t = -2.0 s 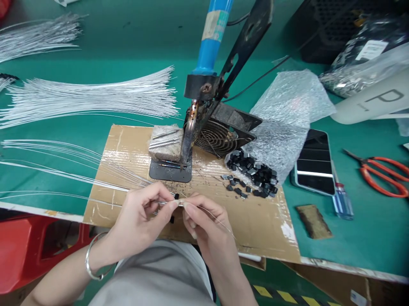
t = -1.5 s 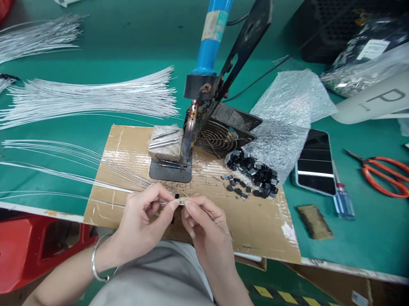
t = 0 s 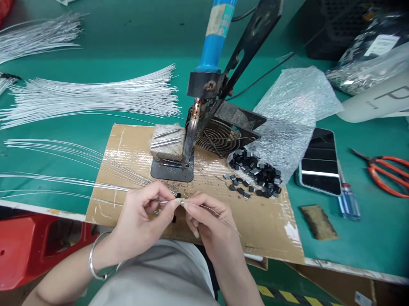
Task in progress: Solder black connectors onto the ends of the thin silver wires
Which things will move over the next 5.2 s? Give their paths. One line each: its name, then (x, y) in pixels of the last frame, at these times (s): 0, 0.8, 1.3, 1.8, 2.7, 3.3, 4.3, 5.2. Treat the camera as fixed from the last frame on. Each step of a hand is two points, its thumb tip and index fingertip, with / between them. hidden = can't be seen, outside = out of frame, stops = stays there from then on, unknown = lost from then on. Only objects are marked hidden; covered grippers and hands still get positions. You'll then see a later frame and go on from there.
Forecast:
small bunch of thin silver wires: (95, 184) (95, 186) (98, 186) (96, 185) (97, 181) (96, 181) (99, 180) (102, 178)
strand of solder wire: (219, 215) (213, 217) (298, 234) (279, 227) (224, 226) (221, 227) (232, 219) (225, 216)
small black connector: hidden hidden hidden (248, 195) (185, 194) (184, 194) (193, 196) (186, 192)
left hand: (176, 200)/(173, 210) (178, 199)/(174, 206) (175, 194)/(173, 196) (175, 195)/(174, 199) (177, 192)/(178, 196) (178, 191)/(178, 196) (177, 192)/(176, 197) (178, 192)/(178, 201)
right hand: (187, 202)/(186, 211) (187, 201)/(182, 202) (261, 198)/(261, 196) (246, 193)/(249, 194) (191, 202)/(189, 195) (190, 204)/(187, 199) (196, 194)/(193, 194) (190, 193)/(187, 193)

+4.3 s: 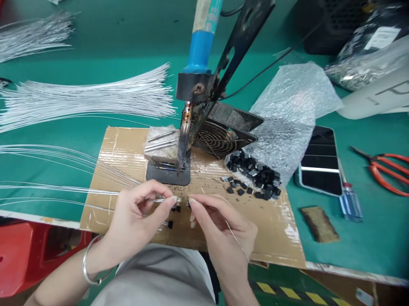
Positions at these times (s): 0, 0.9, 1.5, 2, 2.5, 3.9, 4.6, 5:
small bunch of thin silver wires: (88, 190) (91, 187) (93, 185) (91, 180) (92, 174) (94, 169) stops
strand of solder wire: (229, 227) (222, 224) (217, 222) (217, 224) (212, 217) (211, 211) stops
small black connector: (189, 202) (181, 199) (184, 199) (181, 189) (180, 182) (180, 175) stops
left hand: (171, 198)/(171, 203) (173, 198)/(173, 207) (176, 198)/(175, 204) (173, 189)/(173, 196) (172, 183)/(173, 190) (171, 176)/(172, 181) stops
right hand: (191, 199)/(188, 200) (185, 199)/(181, 200) (203, 197)/(185, 190) (203, 200)/(199, 211) (189, 198)/(194, 205) (189, 188)/(194, 197) stops

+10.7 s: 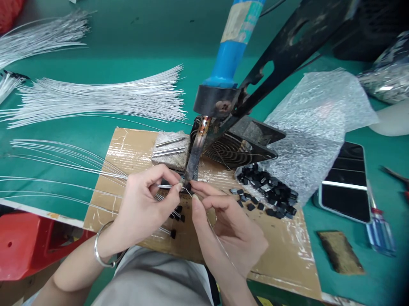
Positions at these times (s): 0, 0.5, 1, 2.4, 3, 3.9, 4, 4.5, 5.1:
right hand: (192, 202)/(196, 209) (192, 202)/(195, 208) (193, 201)/(195, 206) (192, 201)/(193, 206) (198, 198)/(201, 199) (197, 202)/(203, 212) stops

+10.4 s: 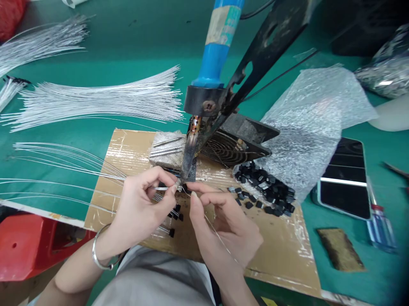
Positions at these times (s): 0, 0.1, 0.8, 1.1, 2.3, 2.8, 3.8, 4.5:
strand of solder wire: (215, 232) (215, 232) (216, 234) (253, 231) (294, 273) (214, 274) (220, 253) (219, 250)
small black connector: (184, 186) (184, 186) (183, 187) (178, 208) stops
small bunch of thin silver wires: hidden hidden hidden hidden (50, 141) (85, 196) (83, 207) (86, 204)
left hand: (174, 189)/(175, 193) (174, 189)/(175, 194) (174, 188)/(174, 193) (156, 193)/(162, 193) (100, 137)/(106, 138) (130, 217)/(142, 213) (174, 223)/(174, 231) (177, 219)/(174, 225)
right hand: (192, 197)/(195, 207) (192, 197)/(194, 207) (193, 198)/(194, 208) (233, 201)/(235, 212) (276, 223)/(250, 237) (182, 235)/(185, 258) (182, 222)/(180, 233) (187, 223)/(178, 222)

